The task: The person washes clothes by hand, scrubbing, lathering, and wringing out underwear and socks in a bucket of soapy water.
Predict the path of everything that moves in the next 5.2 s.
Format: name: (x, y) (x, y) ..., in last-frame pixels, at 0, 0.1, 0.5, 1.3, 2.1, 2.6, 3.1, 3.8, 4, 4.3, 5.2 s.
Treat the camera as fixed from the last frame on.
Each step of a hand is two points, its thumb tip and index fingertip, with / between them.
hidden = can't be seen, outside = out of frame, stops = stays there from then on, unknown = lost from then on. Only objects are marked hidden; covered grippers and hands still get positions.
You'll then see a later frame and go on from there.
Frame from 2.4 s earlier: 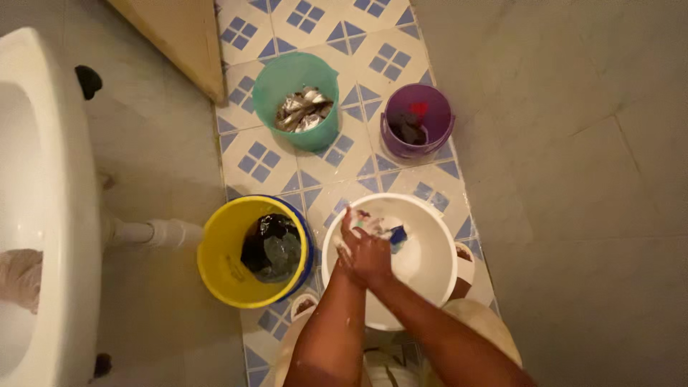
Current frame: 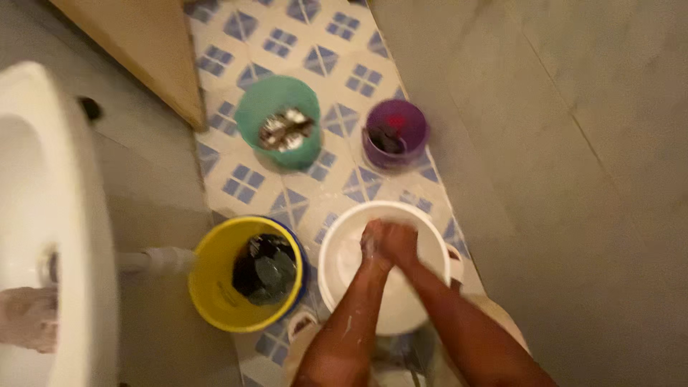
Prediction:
turquoise underwear with navy trim: hidden (399, 245) (392, 221) (414, 217) (414, 216) (397, 211) (400, 219) (397, 232) (379, 237) (375, 249) (395, 255)
left hand: (371, 221)/(379, 226) (384, 218)/(389, 225) (365, 196)/(373, 211) (371, 218)/(374, 216) (372, 219)/(390, 221) (363, 201)/(394, 197) (387, 220)/(385, 210) (382, 228)/(380, 224) (368, 232)/(367, 231) (375, 264)/(377, 259) (376, 242)/(383, 235)
right hand: (372, 216)/(384, 225) (393, 199)/(402, 213) (417, 221)/(415, 205) (455, 190)/(457, 185) (448, 196)/(448, 166) (427, 201)/(430, 197) (409, 213)/(401, 210) (413, 230)/(410, 221) (395, 230)/(390, 228) (397, 263)/(390, 262) (411, 241)/(406, 232)

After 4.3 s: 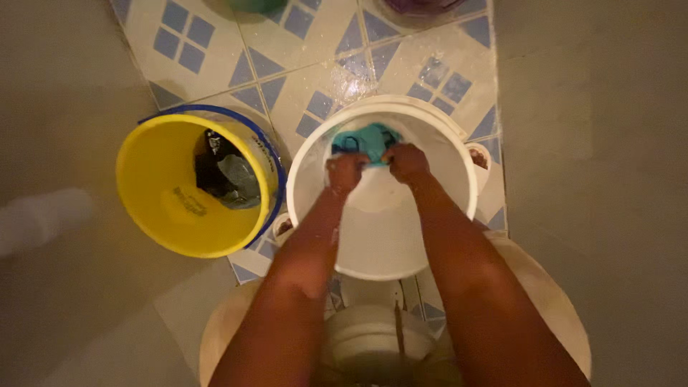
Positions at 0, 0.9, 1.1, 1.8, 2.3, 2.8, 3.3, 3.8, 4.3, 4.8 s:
turquoise underwear with navy trim: (365, 144) (388, 205) (370, 166) (377, 160) (385, 164) (376, 157) (366, 139) (382, 170) (401, 162) (374, 156)
left hand: (364, 165)/(367, 158) (360, 183)/(373, 167) (335, 128)/(348, 120) (356, 118)/(369, 109) (374, 129)/(386, 124) (363, 120)/(376, 116) (353, 99)/(368, 96) (376, 127)/(391, 127) (347, 101)/(364, 103) (376, 112)/(392, 119)
right hand: (393, 163)/(384, 161) (418, 193)/(412, 176) (391, 144)/(384, 145) (380, 126)/(377, 127) (387, 119)/(385, 123) (385, 102)/(383, 108) (374, 125)/(376, 129) (409, 86)/(405, 95) (351, 133)/(353, 139) (403, 95)/(399, 106)

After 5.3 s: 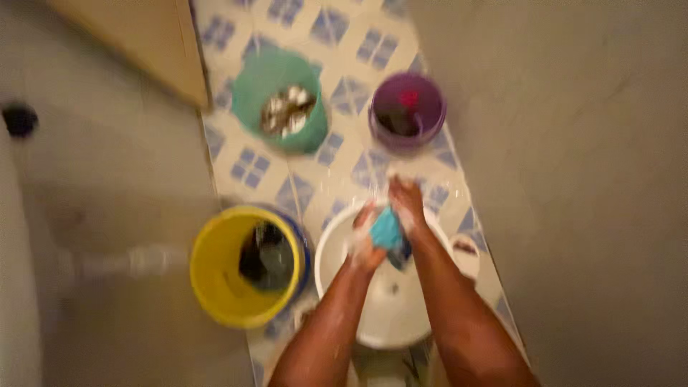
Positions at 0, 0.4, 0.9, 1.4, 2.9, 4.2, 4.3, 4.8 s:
turquoise underwear with navy trim: (389, 233) (381, 219) (363, 209) (384, 213) (356, 232) (380, 272) (386, 258) (378, 209)
left hand: (369, 209)/(380, 218) (359, 202)/(381, 200) (333, 197)/(355, 190) (373, 224)/(381, 208) (348, 222)/(357, 215) (361, 251)/(362, 233) (367, 260)/(366, 238) (360, 212)/(362, 195)
right hand: (396, 181)/(391, 192) (398, 165)/(390, 177) (390, 196)/(391, 198) (398, 199)/(377, 189) (369, 234)/(360, 207) (377, 265)/(374, 262) (388, 253)/(382, 247) (401, 198)/(395, 189)

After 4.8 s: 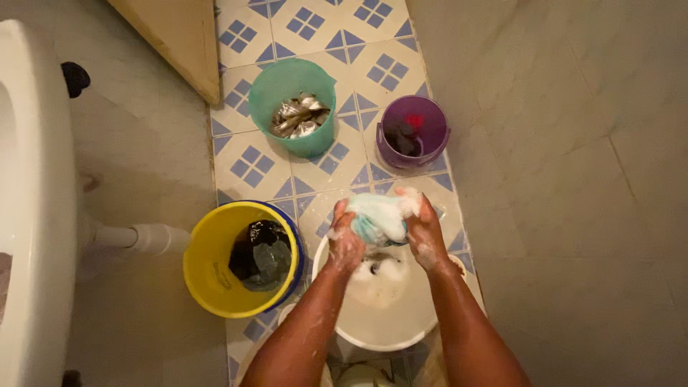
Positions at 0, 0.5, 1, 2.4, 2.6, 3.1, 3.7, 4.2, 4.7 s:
turquoise underwear with navy trim: (380, 217) (380, 248) (372, 244) (405, 211) (398, 221) (364, 228) (389, 249) (373, 239) (377, 249)
left hand: (361, 217)/(365, 201) (385, 222)/(390, 217) (373, 207)/(377, 207) (370, 218)/(369, 207) (368, 217)/(363, 204) (362, 207)/(360, 202) (387, 226)/(388, 224) (365, 213)/(369, 213) (379, 222)/(384, 224)
right hand: (404, 210)/(399, 200) (394, 203)/(396, 196) (364, 232)/(369, 225) (443, 194)/(435, 201) (424, 214)/(422, 212) (355, 219)/(352, 219) (388, 202)/(387, 201) (342, 235)/(343, 231) (372, 215)/(373, 212)

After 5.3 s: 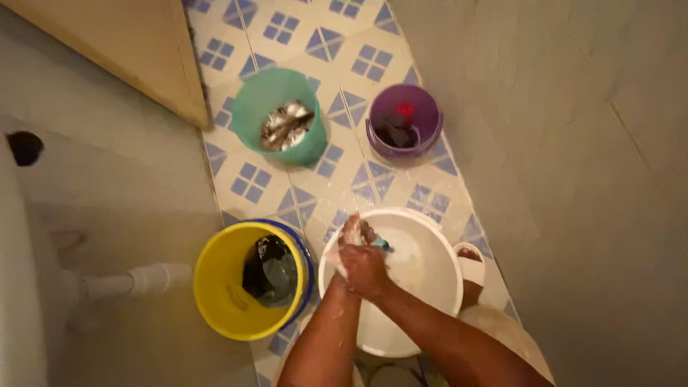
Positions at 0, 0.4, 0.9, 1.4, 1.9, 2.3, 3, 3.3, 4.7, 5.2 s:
turquoise underwear with navy trim: (374, 243) (376, 245) (371, 217) (382, 233) (400, 232) (366, 224) (370, 225) (389, 228) (380, 316) (377, 289)
left hand: (353, 214)/(363, 216) (344, 213)/(358, 220) (364, 218)/(361, 211) (360, 219)/(363, 208) (378, 238)/(379, 248) (350, 213)/(367, 211) (343, 224)/(330, 215) (362, 222)/(373, 229) (368, 291)/(368, 290) (363, 260)/(361, 262)
right hand: (344, 245)/(344, 240) (397, 215)/(398, 206) (392, 238)/(389, 219) (394, 222)/(394, 228) (432, 192)/(420, 198) (403, 217)/(396, 218) (404, 213)/(403, 207) (402, 211)/(393, 201) (396, 311)/(388, 305) (388, 285)/(386, 280)

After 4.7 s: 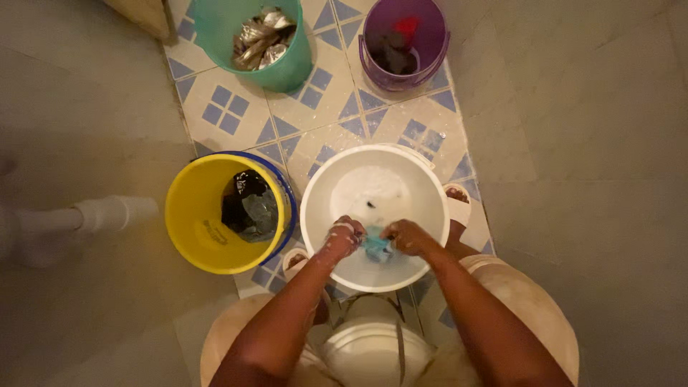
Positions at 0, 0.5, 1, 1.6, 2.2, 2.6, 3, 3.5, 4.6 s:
turquoise underwear with navy trim: (375, 244) (373, 217) (370, 182) (357, 172) (359, 173) (356, 173) (374, 174) (370, 178) (381, 160)
left hand: (364, 219)/(365, 218) (360, 187)/(358, 189) (359, 179)/(359, 181) (374, 145)/(378, 145) (372, 143)/(378, 146) (361, 138)/(368, 141) (347, 134)/(355, 137) (373, 141)/(381, 146) (325, 125)/(351, 134)
right hand: (393, 240)/(384, 233) (385, 212)/(383, 207) (379, 175)/(377, 167) (352, 183)/(352, 174) (363, 160)/(366, 152) (347, 171)/(350, 164) (331, 186)/(334, 179) (365, 147)/(371, 142) (426, 104)/(424, 123)

